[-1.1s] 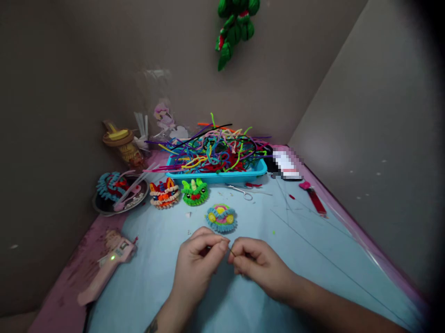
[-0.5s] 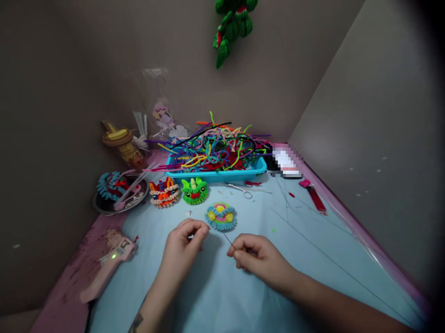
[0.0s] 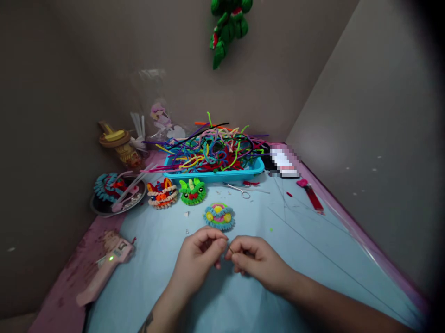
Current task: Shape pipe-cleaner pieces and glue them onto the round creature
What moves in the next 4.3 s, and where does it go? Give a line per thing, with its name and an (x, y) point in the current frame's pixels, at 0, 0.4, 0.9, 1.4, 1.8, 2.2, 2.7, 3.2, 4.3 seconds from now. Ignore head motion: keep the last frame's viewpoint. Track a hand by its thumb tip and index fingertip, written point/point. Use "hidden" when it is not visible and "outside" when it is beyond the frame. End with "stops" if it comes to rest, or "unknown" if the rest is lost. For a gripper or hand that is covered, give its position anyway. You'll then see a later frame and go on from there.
thin dark wire piece: (228, 246) (229, 246) (227, 241) (226, 241) (225, 241) (225, 239) (226, 233) (228, 237) (231, 234)
left hand: (228, 239)/(226, 245) (226, 241)/(227, 243) (222, 238)/(224, 241) (220, 238)/(221, 241) (220, 237)/(219, 243) (220, 235)/(218, 242) (218, 233)/(218, 240) (222, 237)/(220, 238) (222, 240)/(225, 245)
right hand: (231, 259)/(229, 261) (232, 254)/(232, 265) (234, 249)/(229, 255) (233, 252)/(230, 259) (233, 250)/(230, 257) (238, 245)/(229, 247) (241, 237)/(235, 241) (236, 244)/(234, 252) (238, 241)/(234, 248)

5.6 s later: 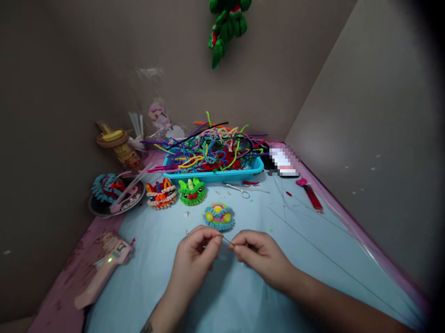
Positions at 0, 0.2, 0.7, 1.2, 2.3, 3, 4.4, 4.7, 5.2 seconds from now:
thin dark wire piece: (227, 240) (228, 241) (229, 244) (227, 244) (228, 246) (225, 240) (224, 252) stops
left hand: (221, 237)/(223, 242) (222, 239)/(224, 238) (229, 239)/(226, 244) (226, 239)/(222, 245) (225, 240)/(223, 246) (190, 221)/(191, 227) (215, 243)/(212, 222) stops
right hand: (234, 248)/(233, 256) (234, 248)/(233, 256) (235, 247)/(233, 258) (234, 249)/(232, 258) (233, 253)/(237, 263) (231, 252)/(233, 256) (233, 266)/(232, 269) stops

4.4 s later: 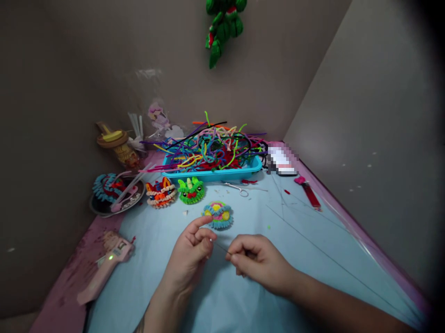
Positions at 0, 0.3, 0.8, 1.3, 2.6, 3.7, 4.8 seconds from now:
left hand: (212, 239)/(210, 220) (212, 241)/(209, 218) (211, 238)/(211, 221) (212, 240)/(211, 229) (210, 232)/(210, 239) (213, 235)/(210, 225) (183, 236)/(184, 234)

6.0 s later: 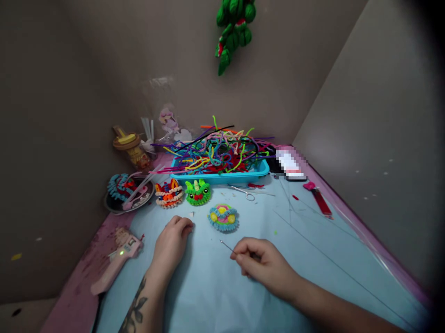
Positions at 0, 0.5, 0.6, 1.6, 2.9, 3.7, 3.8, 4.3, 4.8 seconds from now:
left hand: (188, 228)/(192, 228) (188, 228)/(193, 230) (187, 228)/(191, 231) (219, 236)/(214, 233) (220, 241)/(210, 225) (225, 244)/(213, 216) (225, 244)/(214, 217) (222, 241)/(213, 222) (215, 235)/(205, 220)
right hand: (234, 258)/(233, 261) (232, 260)/(232, 263) (231, 261)/(232, 264) (237, 260)/(234, 266) (236, 259)/(234, 267) (238, 258)/(235, 264) (238, 257)/(235, 264) (235, 255)/(231, 262) (234, 258)/(230, 247)

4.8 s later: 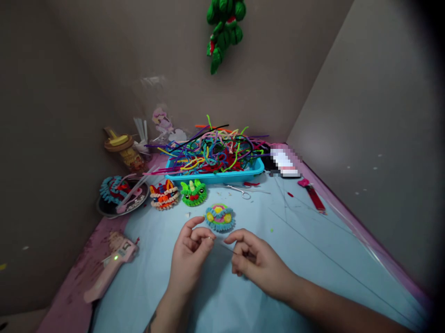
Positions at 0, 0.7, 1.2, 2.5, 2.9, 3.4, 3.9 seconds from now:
thin dark wire piece: (224, 247) (223, 241) (223, 248) (227, 243) (226, 241) (227, 242) (227, 235)
left hand: (211, 236)/(201, 221) (226, 242)/(213, 225) (237, 260)/(228, 241) (231, 246)/(227, 244) (222, 239)/(221, 239) (223, 240)/(222, 240) (220, 252)/(214, 231)
right hand: (230, 258)/(227, 247) (230, 250)/(231, 250) (240, 252)/(224, 251) (241, 247)/(233, 249) (241, 247)/(231, 245) (234, 248)/(229, 245) (235, 239)/(229, 239)

